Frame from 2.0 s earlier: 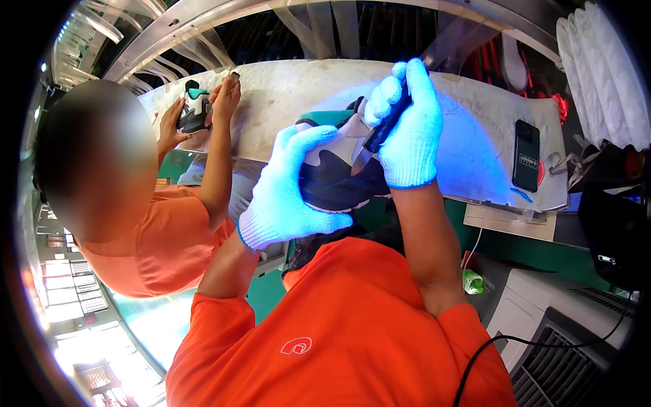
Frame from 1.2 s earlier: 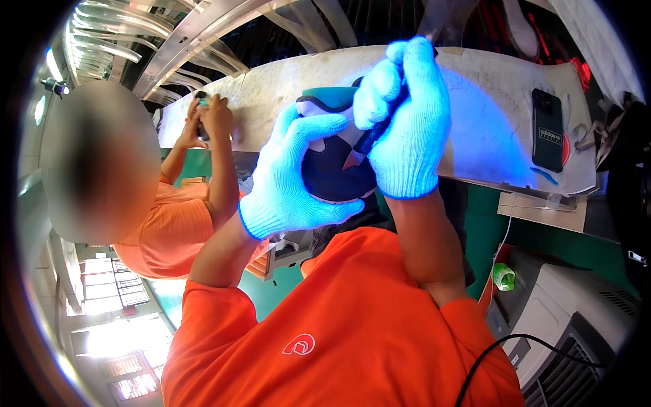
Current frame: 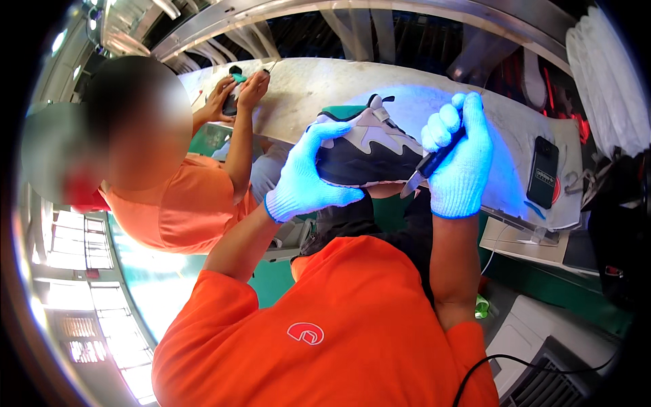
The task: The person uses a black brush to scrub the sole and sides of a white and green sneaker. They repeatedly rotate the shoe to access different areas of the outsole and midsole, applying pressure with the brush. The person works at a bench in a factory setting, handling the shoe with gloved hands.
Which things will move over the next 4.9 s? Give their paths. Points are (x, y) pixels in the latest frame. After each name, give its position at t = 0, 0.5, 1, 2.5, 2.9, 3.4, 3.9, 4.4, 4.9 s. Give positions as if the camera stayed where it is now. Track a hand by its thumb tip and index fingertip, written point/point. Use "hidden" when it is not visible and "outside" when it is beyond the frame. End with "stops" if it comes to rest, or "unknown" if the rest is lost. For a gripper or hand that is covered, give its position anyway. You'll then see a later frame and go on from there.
white, black and green sneaker with pink outsole: (366, 148) (356, 147) (374, 156) (352, 150) (356, 148) (360, 144) (359, 143) (387, 138) (410, 126)
black-handled brush tool with metal blade: (432, 161) (397, 118) (407, 125) (384, 133) (385, 130) (406, 123) (400, 130) (482, 175) (475, 155)
left hand: (354, 194)/(345, 129) (358, 204)/(346, 127) (382, 213)/(357, 111) (365, 196)/(349, 130) (368, 198)/(354, 130) (363, 185)/(342, 125) (368, 181)/(349, 129) (366, 166)/(371, 114) (376, 143)/(380, 95)
right hand: (473, 94)/(456, 101) (426, 64)/(410, 72) (435, 66)/(417, 74) (441, 83)/(412, 90) (435, 74)/(415, 94) (457, 74)/(430, 88) (439, 72)/(422, 91) (503, 135)/(493, 145) (458, 117)/(455, 129)

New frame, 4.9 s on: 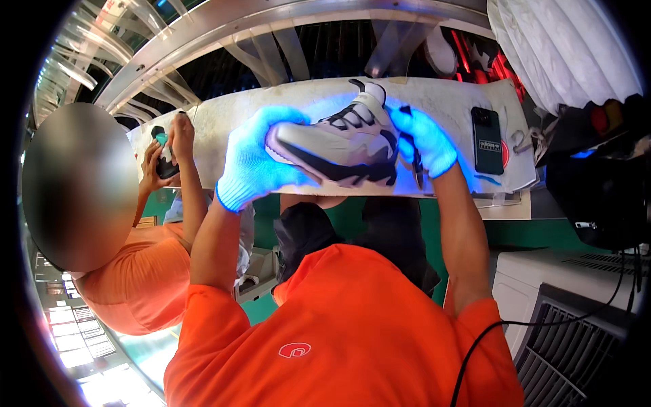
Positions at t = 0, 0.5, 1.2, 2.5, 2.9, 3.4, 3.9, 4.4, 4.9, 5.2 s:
white, black and green sneaker with pink outsole: (341, 142) (337, 146) (339, 150) (341, 161) (341, 163) (344, 156) (341, 154) (343, 156) (332, 163) (336, 178)
black-handled brush tool with metal blade: (413, 151) (392, 135) (377, 130) (429, 137) (429, 137) (428, 130) (391, 180) (387, 177) (389, 171) (395, 178)
left hand: (311, 171)/(302, 122) (321, 185)/(311, 115) (351, 184)/(352, 115) (342, 198)/(342, 149) (336, 205)/(342, 146) (344, 200)/(336, 126) (350, 189)/(318, 110) (354, 188)/(332, 117) (350, 196)/(328, 145) (333, 199)/(301, 149)
right hand: (388, 117)/(387, 128) (353, 114)/(364, 122) (412, 78)/(384, 96) (346, 197)/(366, 164) (360, 200)/(363, 175) (408, 134)/(426, 110) (395, 141)/(391, 153) (389, 139)/(380, 143) (385, 145)/(380, 150) (400, 146)/(392, 156)

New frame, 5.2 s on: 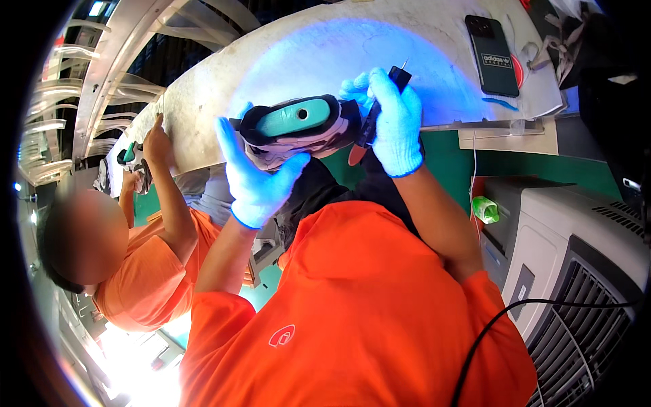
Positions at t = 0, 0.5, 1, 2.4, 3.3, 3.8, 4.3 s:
white, black and green sneaker with pink outsole: (300, 130) (300, 125) (292, 151) (295, 122) (249, 136) (264, 114) (280, 92)
black-handled brush tool with metal blade: (376, 114) (368, 99) (353, 91) (404, 52) stops
left hand: (305, 154)/(249, 108) (308, 155)/(271, 105) (315, 183)/(286, 153) (316, 146)/(282, 101) (237, 125)/(243, 76) (247, 115)/(259, 62) (239, 77)/(240, 62)
right hand: (375, 73)/(369, 88) (368, 60)/(360, 76) (322, 88)/(318, 96) (365, 122)/(372, 53) (259, 199)/(257, 124) (288, 175)/(304, 78) (312, 104)/(321, 64)

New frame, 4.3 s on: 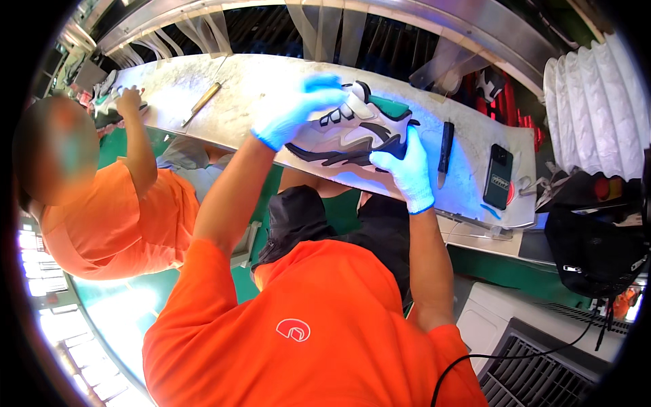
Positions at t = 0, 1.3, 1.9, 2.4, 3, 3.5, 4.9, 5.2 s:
white, black and green sneaker with pink outsole: (351, 130) (363, 134) (359, 132) (362, 115) (356, 114) (360, 116) hidden hidden
black-handled brush tool with metal blade: (446, 153) (446, 153) (430, 129) (432, 143) (405, 176) (408, 183) (439, 170) (439, 170)
left hand: (334, 100)/(332, 86) (355, 161)/(339, 102) (339, 165)/(334, 96) (341, 138)/(345, 86) (347, 131)/(350, 95) (352, 131)/(351, 95) (305, 112)/(303, 109) (302, 113)/(300, 110)
right hand: (370, 153)/(386, 127) (370, 161)/(385, 134) (419, 132)/(442, 118) (415, 136)/(430, 123) (396, 150)/(395, 156) (397, 156)/(400, 165) unknown

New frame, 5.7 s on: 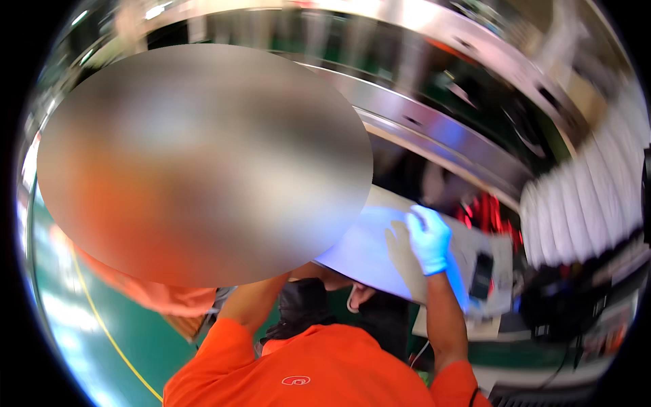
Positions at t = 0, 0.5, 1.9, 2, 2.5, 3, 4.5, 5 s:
white sneaker upper on a green last: hidden (475, 207) (367, 240) (366, 242) (371, 242) (369, 243) (363, 245) (356, 247)
black shoe sole with pink tread: hidden hidden (528, 131) (526, 129) (468, 224) (411, 256) (407, 259) (399, 263)
left hand: (336, 224)/(331, 220) (362, 253)/(355, 232) (368, 269)/(351, 227) (367, 270)/(350, 230) (371, 272)/(354, 232) (365, 267)/(350, 229) (361, 277)/(344, 236) (334, 302)/(335, 270)
right hand: (414, 216)/(419, 209) (461, 204)/(477, 206) (531, 149)/(544, 148) (530, 149)/(536, 150) (441, 273)/(447, 261) (519, 232)/(531, 237) (389, 307)/(397, 298) (384, 301)/(407, 287)

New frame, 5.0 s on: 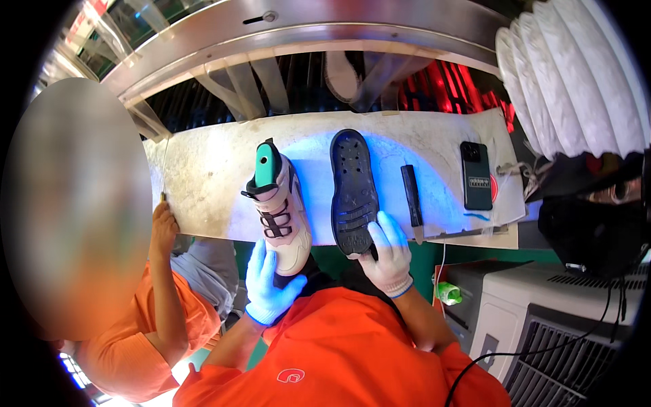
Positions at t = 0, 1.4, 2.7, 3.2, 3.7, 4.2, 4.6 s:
white sneaker upper on a green last: (279, 209) (330, 235) (331, 233) (330, 228) (332, 227) (329, 222) (328, 211)
black shoe sole with pink tread: (353, 193) (351, 283) (354, 286) (338, 285) (342, 290) (326, 278) (310, 264)
left hand: (299, 273)/(273, 245) (344, 307)/(324, 289) (354, 294)/(322, 300) (333, 302)/(327, 253) (322, 292)/(324, 256) (329, 299)/(319, 249) (312, 288)/(305, 239)
right hand: (355, 247)/(372, 223) (355, 296)/(364, 277) (356, 293)/(367, 289) (332, 292)/(361, 252) (318, 295)/(342, 256) (315, 289)/(344, 238) (304, 278)/(330, 236)

